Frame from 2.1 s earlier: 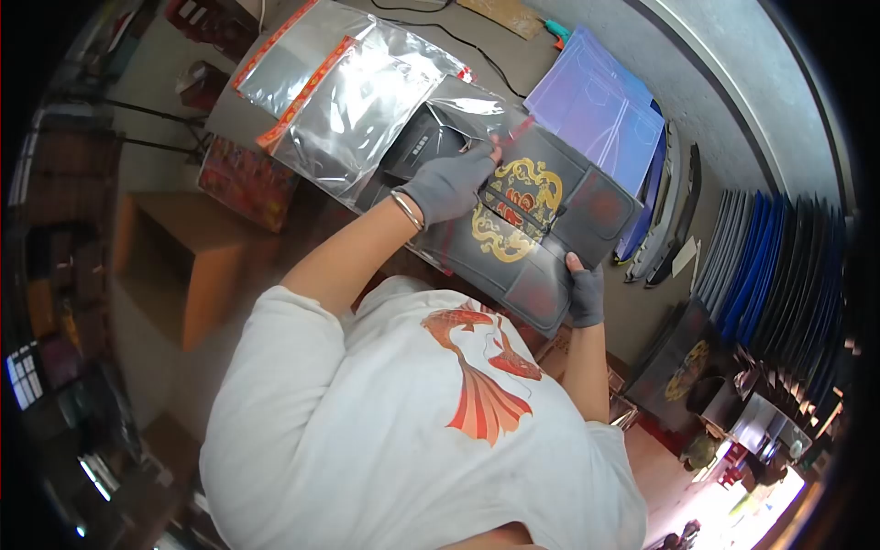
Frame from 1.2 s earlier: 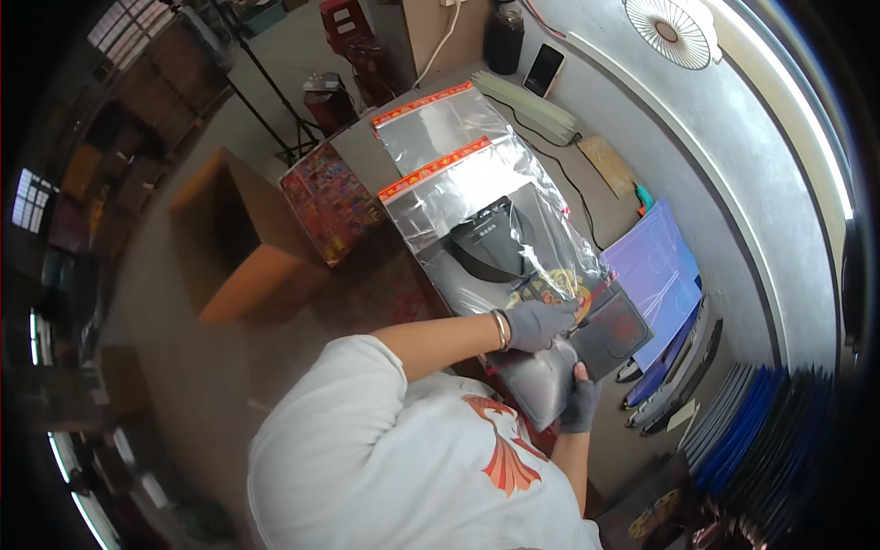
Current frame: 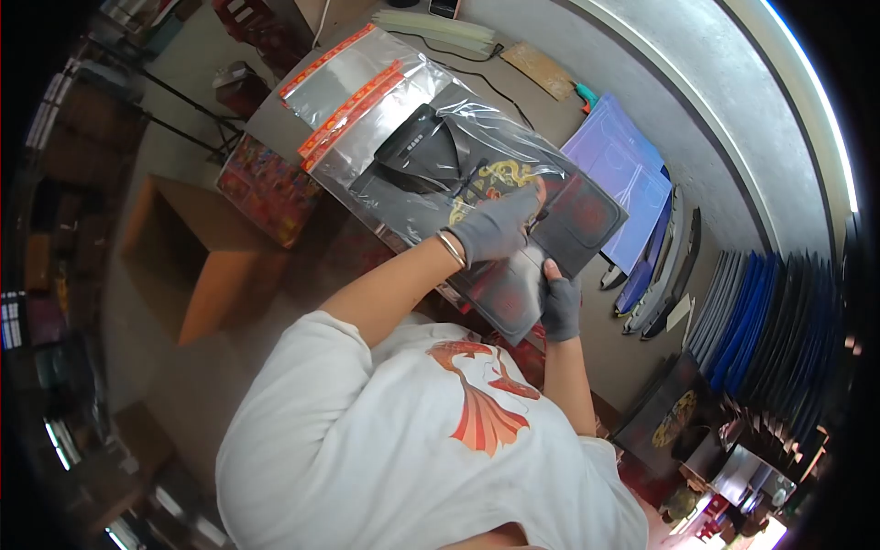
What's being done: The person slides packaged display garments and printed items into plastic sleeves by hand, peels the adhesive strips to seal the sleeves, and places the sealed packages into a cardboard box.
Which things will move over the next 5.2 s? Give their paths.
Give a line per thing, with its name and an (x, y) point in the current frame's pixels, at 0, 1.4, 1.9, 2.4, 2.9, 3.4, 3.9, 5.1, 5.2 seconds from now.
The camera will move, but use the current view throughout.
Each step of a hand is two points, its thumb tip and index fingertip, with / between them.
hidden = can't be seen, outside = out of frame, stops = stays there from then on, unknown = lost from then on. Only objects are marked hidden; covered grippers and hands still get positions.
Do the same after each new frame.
black paper shirt with gold emblem: (495, 203) (420, 165) (420, 165) (420, 165) (420, 165) (420, 165) (420, 165) (389, 167) (389, 165)
clear plastic sleeve with orange header: (433, 168) (477, 175) (465, 165) (448, 164) (426, 164) (417, 180) (428, 184) (385, 166) (386, 163)
blue paper trousers: (619, 172) (616, 205) (556, 261) (476, 216) (426, 162) (413, 165) (413, 165) (395, 161) (394, 161)
red adhesive backing strip: hidden (472, 250) (472, 250) (472, 250) (472, 250) (459, 263) (522, 283) hidden hidden
left hand: (521, 226)/(543, 185) (463, 233)/(454, 219) (474, 199)/(464, 193) (480, 212)/(473, 201) (472, 224)/(469, 210) (456, 242)/(454, 221) (453, 250)/(453, 222) (383, 256)/(376, 247) (380, 254)/(377, 245)
right hand: (551, 260)/(551, 244) (631, 251)/(642, 254) (597, 310)/(599, 299) (550, 245)/(537, 244) (491, 207)/(489, 199) (487, 242)/(484, 235) (542, 343)/(535, 331) (426, 271)/(420, 239) (453, 261)/(450, 214)

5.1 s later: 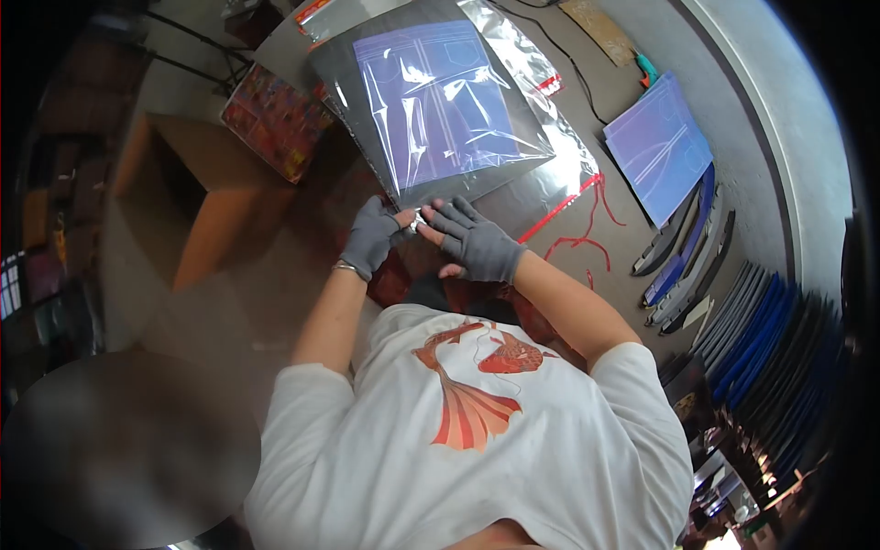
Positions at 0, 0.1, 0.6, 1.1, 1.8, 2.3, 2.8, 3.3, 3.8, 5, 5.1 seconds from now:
black paper shirt with gold emblem: (429, 110) (430, 107) (710, 252) (579, 511) (574, 493) (606, 479) (587, 453) (582, 459) (582, 459) hidden hidden
clear plastic sleeve with orange header: (429, 110) (431, 107) (753, 368) (581, 510) (574, 492) (607, 480) (590, 456) (586, 462) (586, 462) hidden hidden
black paper shirt with gold emblem: (669, 415) (669, 415) (669, 415) (669, 415) (669, 415) (669, 415) (669, 415) (669, 415) (669, 415) (633, 279) (631, 270)
left hand: (410, 210)/(400, 199) (407, 210)/(402, 197) (495, 217)/(549, 162) (602, 392)/(611, 374) (609, 423)/(606, 405) (610, 424)/(606, 406) (610, 430)/(607, 414) (596, 421)/(589, 407) (619, 440)/(613, 424) (596, 240)/(600, 242) (562, 213)/(552, 196)
right hand: (457, 233)/(454, 195) (486, 223)/(490, 170) (669, 276)/(685, 258) (541, 487)/(545, 483) (552, 488)/(555, 486) (607, 460)/(604, 458) (570, 419)/(578, 421) (529, 444)/(540, 440) (633, 447)/(627, 451) (646, 360)/(640, 339) (649, 350)/(639, 331)

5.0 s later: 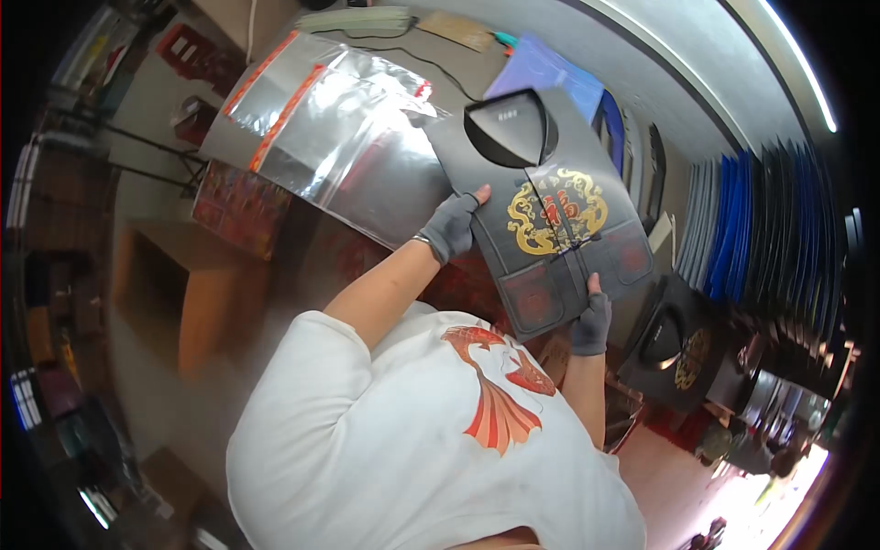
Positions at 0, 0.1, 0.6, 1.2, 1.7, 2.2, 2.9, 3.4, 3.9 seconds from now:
black paper shirt with gold emblem: (554, 213) (557, 211) (577, 242) (560, 244) (569, 243) (569, 245) (490, 220) (490, 223) (485, 213)
clear plastic sleeve with orange header: (360, 144) (360, 144) (339, 134) (352, 131) (356, 143) (356, 143) (353, 132) (356, 131) (368, 131)
red adhesive backing strip: hidden hidden (398, 178) (416, 157) (412, 161) (420, 153) (420, 151) (420, 154) hidden
left hand: (480, 181)/(493, 186) (446, 176)/(439, 169) (349, 117)/(337, 94) (392, 171)/(384, 159) (383, 185)/(378, 165) (379, 167)/(375, 164) (373, 195)/(369, 180) (356, 210)/(350, 203) (387, 201)/(377, 198)
right hand: (602, 280)/(589, 266) (600, 269)/(585, 259) (615, 290)/(605, 278) (593, 293)/(581, 282) (620, 287)/(625, 272) (623, 287)/(624, 269) (560, 239)/(554, 231) (550, 253)/(546, 242) (545, 249)/(545, 238)

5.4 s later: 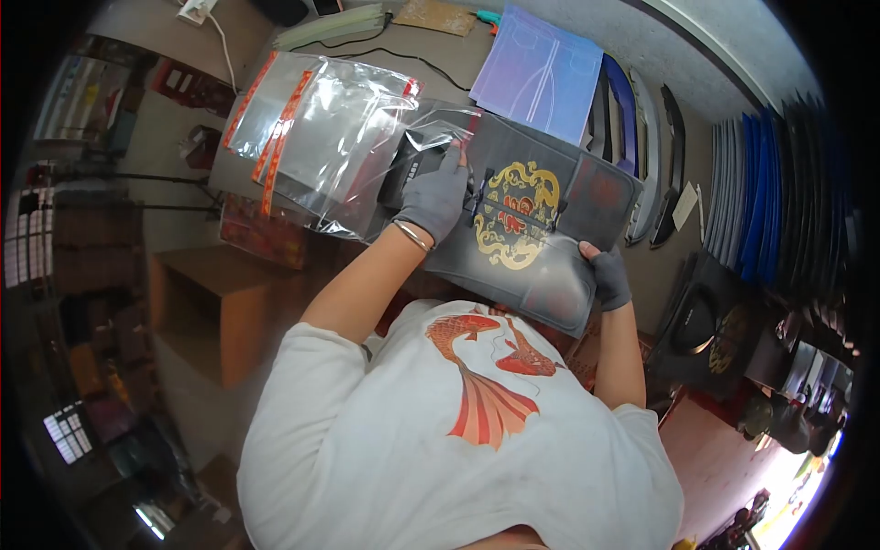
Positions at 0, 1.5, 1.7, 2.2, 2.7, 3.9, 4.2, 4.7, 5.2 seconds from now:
black paper shirt with gold emblem: (516, 214) (512, 200) (509, 203) (471, 197) (364, 174) (387, 145) stops
clear plastic sleeve with orange header: (360, 158) (391, 156) (410, 165) (448, 193) (351, 170) (382, 143) (380, 142) (391, 155) (388, 162)
blue paper trousers: (538, 76) (538, 76) (538, 76) (538, 76) (538, 76) (554, 197) (500, 219) (367, 151) (367, 151)
red adhesive backing strip: (467, 137) (514, 138) (531, 148) (584, 190) hidden (460, 210) (460, 210) (460, 210) (452, 221)
left hand: (448, 187)/(457, 151) (488, 194)/(506, 154) (494, 207)/(514, 161) (545, 261)/(576, 225) (517, 328)/(553, 302) (440, 173)/(431, 171) (451, 175)/(445, 168) (448, 198)/(440, 190) (447, 214)/(442, 194)
right hand: (582, 242)/(578, 226) (571, 238)/(570, 225) (573, 241)/(570, 230) (547, 229)/(542, 216) (463, 166)/(456, 149) (624, 241)/(620, 243) (569, 232)/(564, 236) (487, 176)/(484, 165) (480, 203)/(475, 199)

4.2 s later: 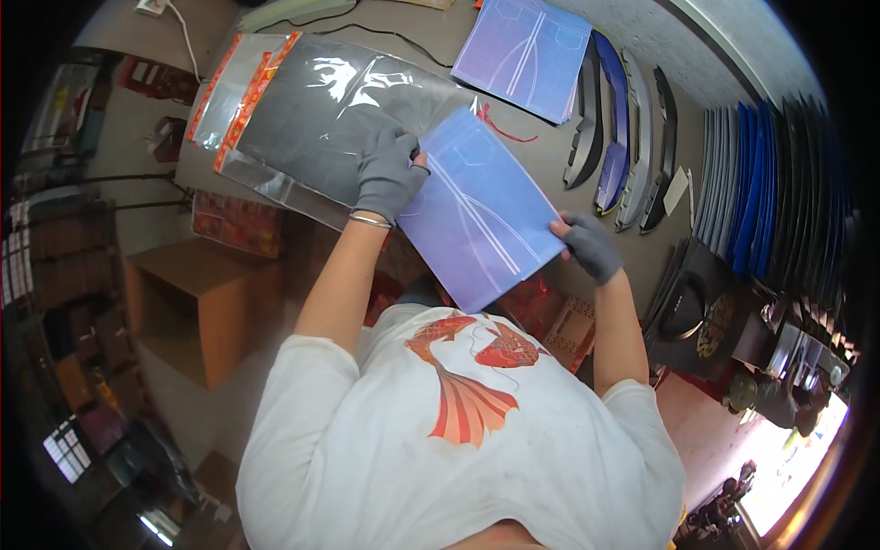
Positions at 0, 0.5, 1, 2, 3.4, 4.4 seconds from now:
black paper shirt with gold emblem: (344, 126) (344, 126) (344, 126) (325, 158) (530, 138) (608, 316)
clear plastic sleeve with orange header: (341, 126) (354, 140) (352, 147) (343, 150) (554, 147) (575, 318)
blue paper trousers: (477, 209) (327, 138) (327, 138) (316, 140) hidden (591, 331)
left hand: (421, 159)/(414, 152) (418, 185)/(409, 177) (419, 201)/(412, 180) (362, 246)/(351, 250) (338, 134)/(382, 126) (535, 205)/(543, 202)
right hand: (553, 220)/(547, 222) (461, 158)/(458, 147) (454, 187)/(449, 183) (459, 150)/(461, 136) (566, 302)/(589, 289) (639, 352)/(630, 348)

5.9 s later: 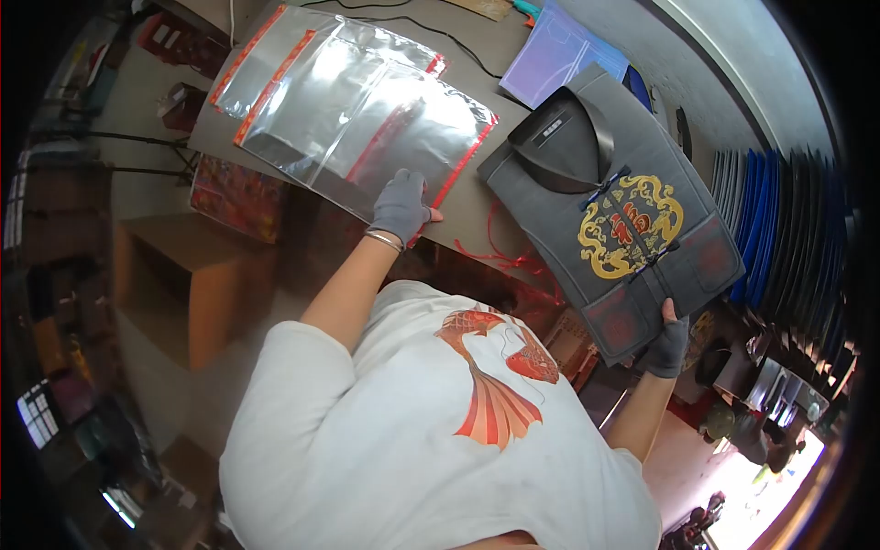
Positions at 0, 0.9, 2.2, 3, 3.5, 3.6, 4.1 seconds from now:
black paper shirt with gold emblem: (626, 227) (607, 236) (528, 208) (526, 201) (529, 197) (529, 198) (531, 204)
clear plastic sleeve with orange header: (364, 137) (358, 141) (354, 125) (351, 118) (356, 117) (356, 122) (363, 130)
left hand: (438, 208)/(422, 190) (400, 183)/(393, 175) (436, 224)/(417, 224) (453, 175)/(453, 164) (450, 173)/(473, 141) (455, 171)/(476, 142) (464, 176)/(485, 149)
right hand: (670, 299)/(671, 278) (672, 291)/(667, 268) (592, 254)/(588, 238) (594, 245)/(591, 228) stops

